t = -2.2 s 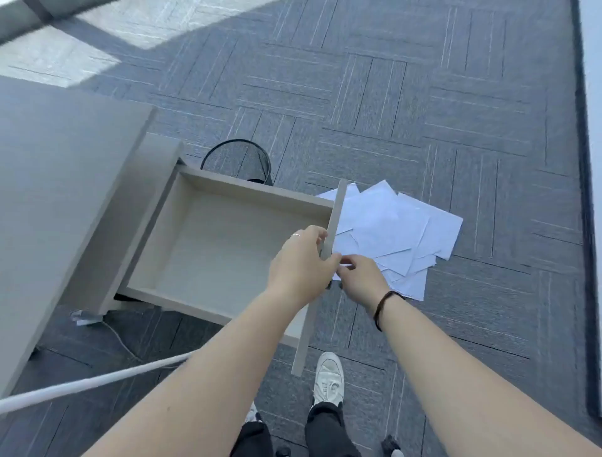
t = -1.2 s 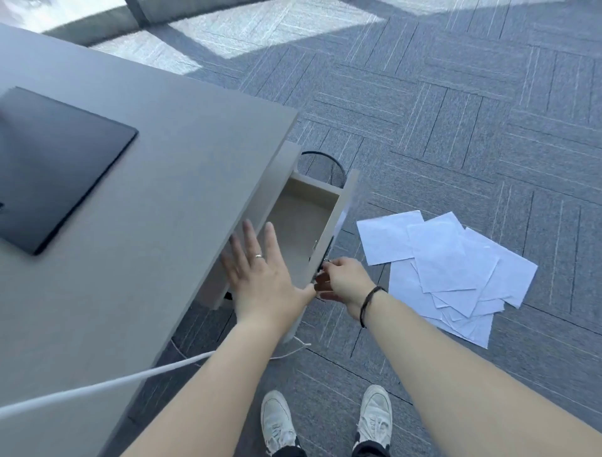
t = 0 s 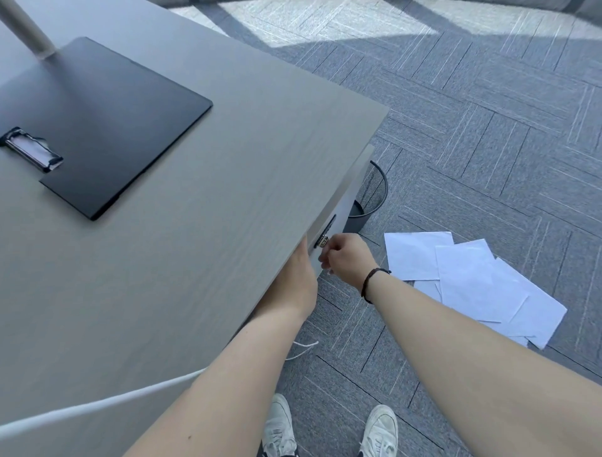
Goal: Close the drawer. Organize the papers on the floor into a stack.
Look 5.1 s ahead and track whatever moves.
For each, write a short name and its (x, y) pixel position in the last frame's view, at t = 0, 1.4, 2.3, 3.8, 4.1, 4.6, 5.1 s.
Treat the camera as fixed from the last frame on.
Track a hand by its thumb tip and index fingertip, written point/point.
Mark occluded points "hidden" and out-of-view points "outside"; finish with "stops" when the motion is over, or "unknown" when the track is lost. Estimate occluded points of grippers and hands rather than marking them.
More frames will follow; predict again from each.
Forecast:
stack of white paper sheets: (475, 285) (475, 285) (475, 285) (461, 299) (459, 298) (463, 299) (466, 305)
left hand: (303, 257)/(292, 213) (305, 261)/(291, 216) (482, 284)/(467, 271) (436, 263)/(419, 244) (434, 263)/(416, 240) (446, 266)/(438, 263) (456, 290)/(452, 291)
right hand: (336, 256)/(323, 260) (336, 248)/(340, 252) (511, 319)/(512, 312) (481, 298)/(504, 304) (483, 298)/(498, 306) (508, 308)/(518, 315) (484, 299)/(483, 297)

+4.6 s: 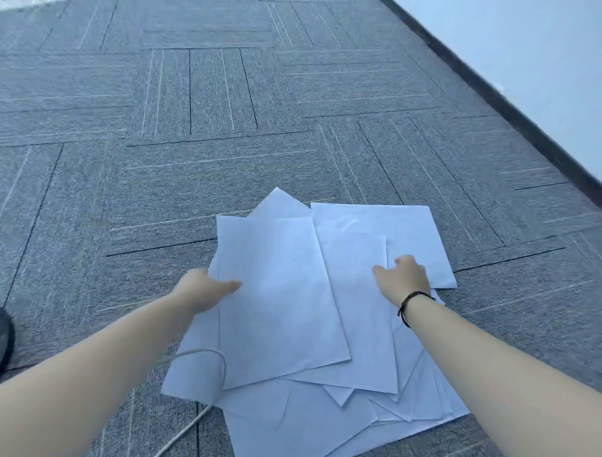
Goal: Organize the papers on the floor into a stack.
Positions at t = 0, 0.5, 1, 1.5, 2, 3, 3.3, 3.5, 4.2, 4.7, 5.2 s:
stack of white paper sheets: (310, 316) (321, 325) (293, 324) (302, 338) (300, 343) (331, 347) (332, 348) (326, 337) (314, 347) (305, 343) (304, 263)
left hand: (241, 281)/(230, 286) (287, 311)/(285, 316) (223, 305)/(230, 303) (264, 335)/(261, 325) (231, 276)/(233, 284) (247, 301)/(245, 293) (250, 315)/(242, 291) (240, 301)/(236, 296) (274, 332)/(275, 328) (268, 309)/(263, 312) (274, 266)/(274, 257)
right hand: (375, 269)/(393, 265) (337, 286)/(334, 283) (356, 285)/(379, 271) (360, 284)/(368, 268) (330, 270)/(328, 277) (378, 284)/(391, 267) (382, 285)/(396, 276) (382, 277)/(386, 271) (337, 299)/(331, 283) (332, 315)/(336, 307) (348, 266)/(339, 241)

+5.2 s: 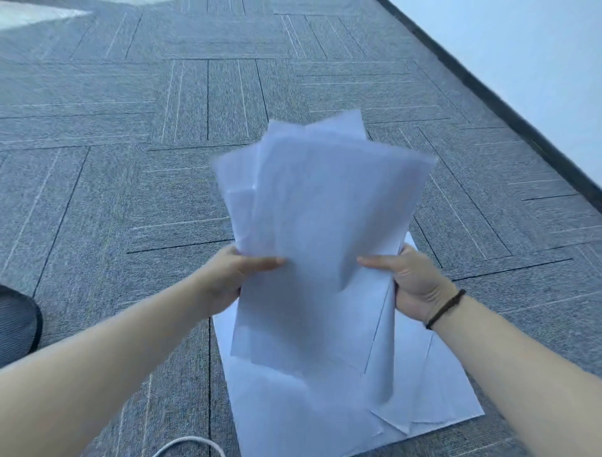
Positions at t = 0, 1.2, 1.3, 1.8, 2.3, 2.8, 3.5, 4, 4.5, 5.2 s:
stack of white paper sheets: (315, 264) (297, 258) (293, 268) (297, 335) (290, 349) (289, 346) (283, 350) (298, 344) (295, 348) (257, 376)
left hand: (288, 265)/(287, 257) (259, 197)/(252, 195) (239, 202)/(236, 198) (235, 278)/(238, 281) (251, 289)/(245, 287) (226, 298)/(227, 296) (222, 308)/(235, 309) (246, 310)/(244, 303) (225, 289)/(234, 299) (223, 307)/(227, 326)
right hand: (358, 267)/(349, 244) (367, 320)/(369, 317) (373, 314)/(374, 313) (378, 292)/(373, 294) (351, 306)/(345, 299) (345, 312)/(371, 274) (364, 297)/(352, 302) (343, 275)/(349, 258) (364, 280)/(372, 277) (325, 328)/(322, 327)

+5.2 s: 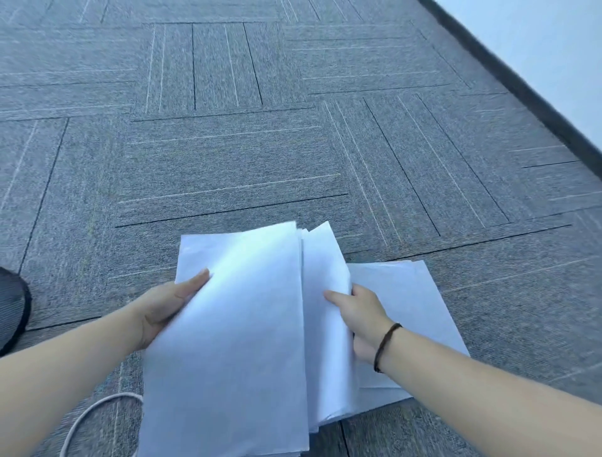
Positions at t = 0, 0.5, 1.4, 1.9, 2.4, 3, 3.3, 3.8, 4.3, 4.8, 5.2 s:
stack of white paper sheets: (254, 344) (259, 342) (278, 338) (278, 332) (285, 339) (287, 325) (275, 322) (285, 312) (299, 319) (291, 318) (289, 327)
left hand: (216, 277)/(222, 297) (223, 275)/(229, 291) (263, 291)/(249, 286) (229, 292)/(189, 261) (238, 292)/(220, 285) (217, 285)/(205, 289) (224, 284)/(209, 284) (223, 256)/(223, 269) (261, 290)/(261, 281) (244, 287)/(242, 284) (264, 289)/(246, 289)
right hand: (322, 297)/(319, 296) (317, 308)/(311, 302) (324, 305)/(313, 304) (355, 307)/(362, 261) (351, 325)/(368, 281) (415, 254)/(410, 256) (438, 209)/(435, 208) (328, 278)/(339, 288) (326, 285)/(344, 277) (332, 284)/(337, 283) (323, 294)/(339, 276)

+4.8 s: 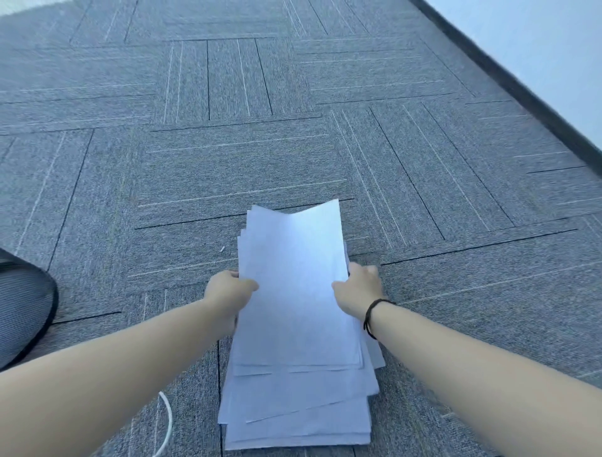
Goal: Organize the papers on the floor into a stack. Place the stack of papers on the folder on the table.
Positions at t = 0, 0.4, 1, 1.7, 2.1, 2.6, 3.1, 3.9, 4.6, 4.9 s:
stack of white paper sheets: (298, 316) (296, 324) (318, 144) (316, 193) (321, 199) (324, 200) (322, 205) (313, 201) hidden hidden
left hand: (254, 285)/(252, 282) (274, 287)/(255, 288) (273, 179)/(244, 159) (284, 190)/(272, 170) (280, 193)/(274, 176) (294, 195)/(295, 188) (276, 121)/(271, 151) (230, 57)/(205, 119) unknown
right hand: (338, 284)/(343, 283) (330, 293)/(345, 277) (371, 175)/(373, 160) (349, 208)/(360, 190) (356, 207)/(370, 191) (358, 209)/(361, 202) (399, 125)/(396, 175) (342, 228)/(334, 217) unknown

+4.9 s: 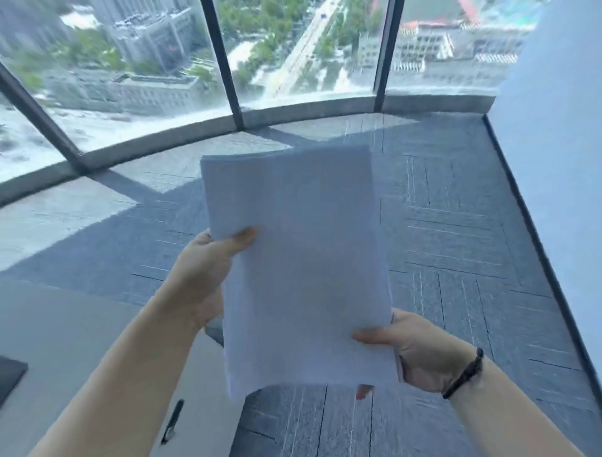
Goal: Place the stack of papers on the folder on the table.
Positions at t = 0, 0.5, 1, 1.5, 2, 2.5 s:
stack of white paper sheets: (301, 269) hidden hidden outside outside outside

